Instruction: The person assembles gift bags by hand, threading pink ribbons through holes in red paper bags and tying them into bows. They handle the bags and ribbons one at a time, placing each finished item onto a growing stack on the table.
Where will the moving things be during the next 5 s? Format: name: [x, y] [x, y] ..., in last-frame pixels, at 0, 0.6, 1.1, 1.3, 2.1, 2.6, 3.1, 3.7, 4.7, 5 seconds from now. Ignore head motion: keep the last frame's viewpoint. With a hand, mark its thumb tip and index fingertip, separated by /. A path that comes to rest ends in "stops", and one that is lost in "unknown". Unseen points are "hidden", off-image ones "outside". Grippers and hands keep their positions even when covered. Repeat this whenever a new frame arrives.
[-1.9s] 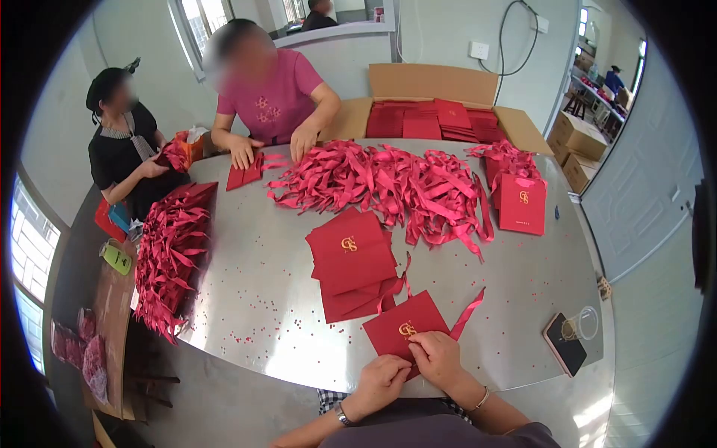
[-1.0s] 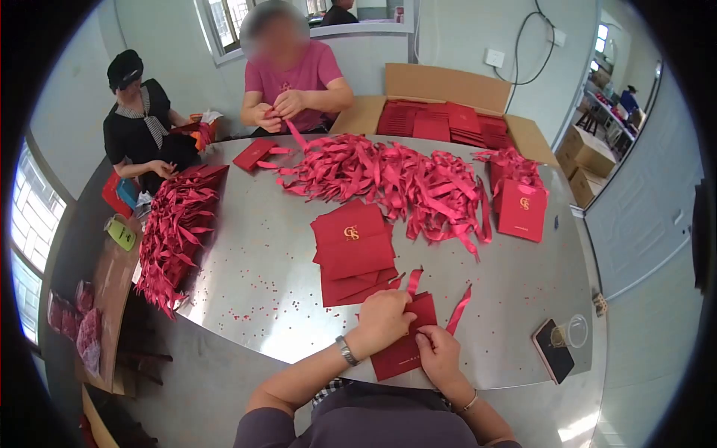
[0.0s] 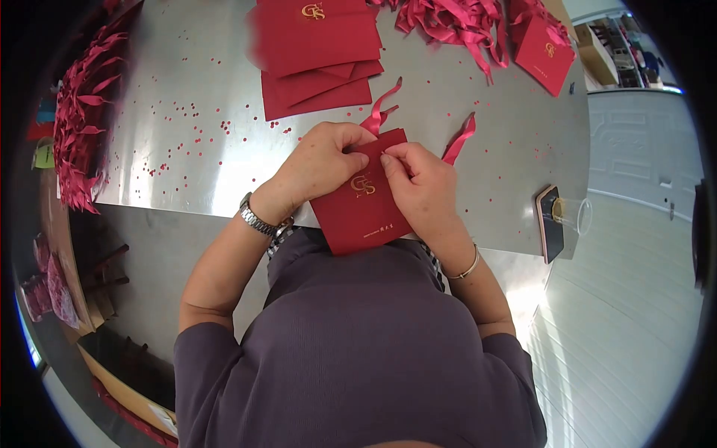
red paper gift bag: [363, 196] [364, 201] [361, 207] [361, 213] [350, 206] [350, 202] [352, 200] [347, 187] [332, 197] [329, 198]
pink satin ribbon: [457, 143] [456, 138] [452, 140] [453, 145] [462, 150] [441, 159] [391, 170] [440, 199] [358, 153] [354, 151]
left hand: [363, 160]/[373, 147] [358, 158]/[368, 144] [359, 162]/[369, 145] [363, 165]/[375, 143] [361, 153]/[364, 150] [294, 125]/[293, 122] [312, 186]/[307, 174] [302, 174]/[292, 166] [292, 188]/[295, 178] [287, 190]/[289, 186]
right hand: [386, 157]/[390, 154] [377, 151]/[386, 147] [373, 156]/[376, 141] [377, 160]/[380, 142] [366, 172]/[369, 131] [367, 173]/[368, 136] [412, 188]/[407, 154] [490, 273]/[485, 232] [310, 193]/[324, 195] [304, 188]/[324, 198]

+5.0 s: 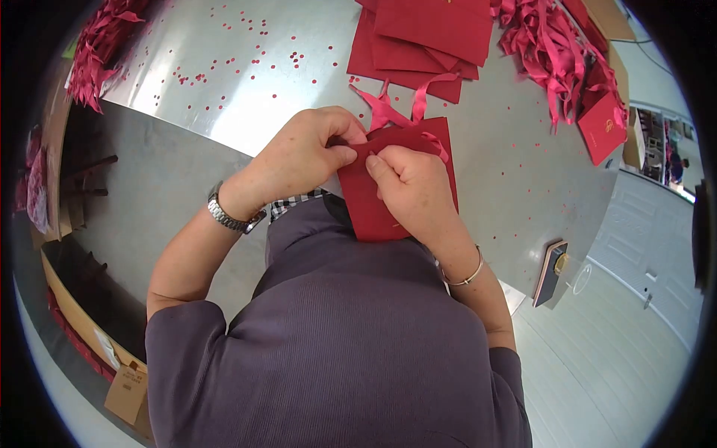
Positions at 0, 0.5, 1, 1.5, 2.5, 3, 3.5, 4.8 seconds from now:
red paper gift bag: [390, 181] [392, 182] [392, 175] [394, 174] [393, 162] stops
pink satin ribbon: [436, 146] [437, 135] [434, 148] [393, 178] [397, 152] [397, 148] [409, 151] [410, 151]
left hand: [344, 155]/[350, 151] [349, 149]/[362, 137] [346, 146]/[355, 147] [339, 145]/[345, 143] [306, 55]/[311, 52] [307, 71]/[312, 66] [391, 90]/[397, 85] [397, 108]/[383, 109]
right hand: [368, 160]/[382, 179] [367, 158]/[385, 167] [355, 163]/[375, 170] [421, 211]/[433, 194] [395, 186]/[400, 168] [405, 169]/[415, 142] [410, 161]/[418, 157] [414, 162]/[425, 134]

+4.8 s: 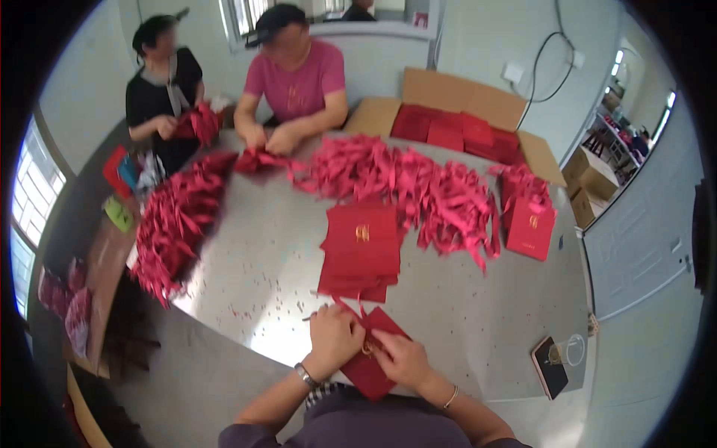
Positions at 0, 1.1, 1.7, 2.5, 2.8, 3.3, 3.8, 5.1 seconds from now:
red paper gift bag: [373, 354] [367, 354] [384, 353] [528, 254] stops
pink satin ribbon: [371, 345] hidden [378, 330] hidden hidden hidden hidden hidden
left hand: [357, 324]/[351, 327] [340, 339]/[335, 333] [361, 355]/[364, 347] [256, 410]/[238, 340] unknown
right hand: [376, 351]/[376, 333] [376, 356]/[373, 344] [420, 342]/[427, 323] [632, 272]/[643, 250] [667, 363]/[678, 337] unknown

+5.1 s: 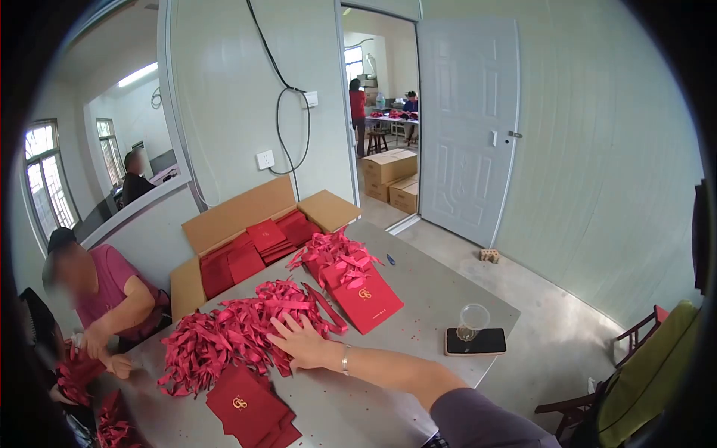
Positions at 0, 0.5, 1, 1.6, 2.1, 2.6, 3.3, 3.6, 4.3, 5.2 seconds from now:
red paper gift bag: [243, 403] [243, 403] [243, 403] [280, 440] outside outside outside outside outside outside
pink satin ribbon: hidden hidden hidden hidden hidden [328, 417] [337, 413] [334, 415] [335, 423] [335, 431]
bunch of pink ribbons: hidden hidden [310, 342] [324, 351] stops

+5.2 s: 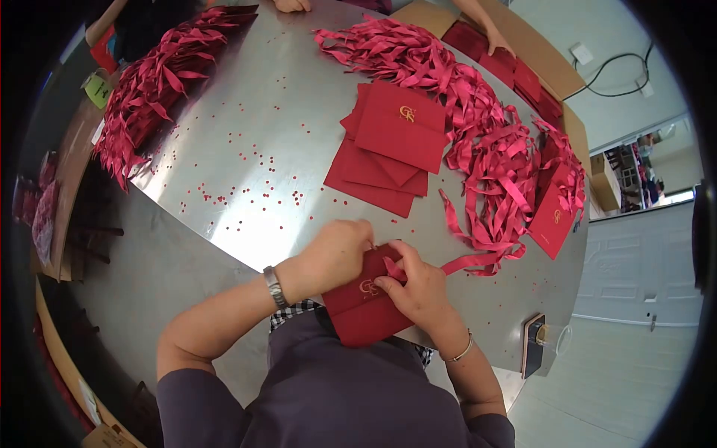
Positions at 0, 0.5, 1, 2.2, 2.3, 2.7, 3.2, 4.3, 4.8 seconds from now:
red paper gift bag: [369, 298] [372, 296] [375, 294] [358, 293] [358, 293] [356, 294] [356, 295] [384, 296] [377, 306]
pink satin ribbon: [454, 265] [400, 272] [438, 291] [372, 252] [371, 252] [369, 252] [370, 254] [371, 249] [380, 257]
left hand: [366, 243]/[365, 241] [345, 276]/[344, 263] [339, 279]/[332, 271] [323, 284]/[325, 277] [323, 285]/[324, 276] [321, 279]/[324, 270] [322, 280]/[324, 273] [338, 288]/[338, 279] [341, 289]/[336, 281]
right hand: [378, 279]/[392, 251] [391, 285]/[399, 250] [501, 341]/[507, 309] [338, 289]/[348, 291] [337, 288]/[347, 291] [343, 286]/[351, 282] [339, 286]/[346, 283] [344, 288]/[352, 289] [351, 300]/[361, 302]

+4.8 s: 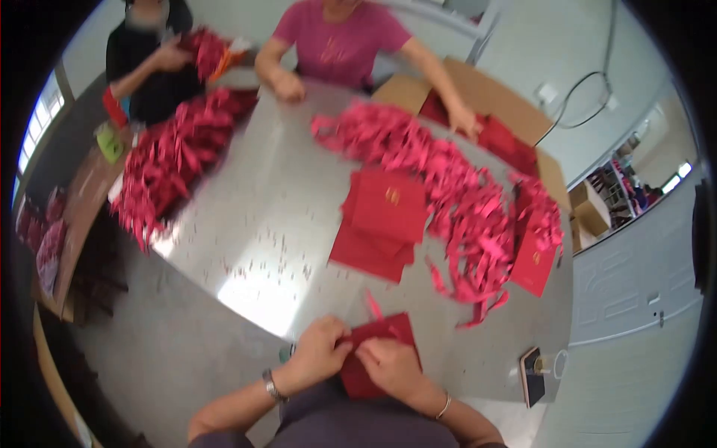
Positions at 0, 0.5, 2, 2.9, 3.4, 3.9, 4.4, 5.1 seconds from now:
red paper gift bag: [380, 355] [367, 350] [364, 344] [368, 344] [360, 348] [365, 346] [362, 341] [360, 338]
pink satin ribbon: [379, 316] [381, 323] [375, 315] [375, 312] [374, 321] [379, 324] [365, 348] [369, 355]
left hand: [348, 344]/[344, 338] [339, 346]/[343, 337] [334, 341]/[338, 331] [335, 343]/[346, 330] [333, 341]/[338, 343] [332, 339]/[336, 338] [323, 328]/[326, 324] [315, 324]/[320, 319]
right hand: [358, 352]/[366, 353] [351, 348]/[359, 348] [348, 338]/[354, 339] [345, 334]/[353, 337] [341, 346]/[351, 345] [339, 350]/[347, 342] [374, 360]/[369, 347] [383, 364]/[398, 327]

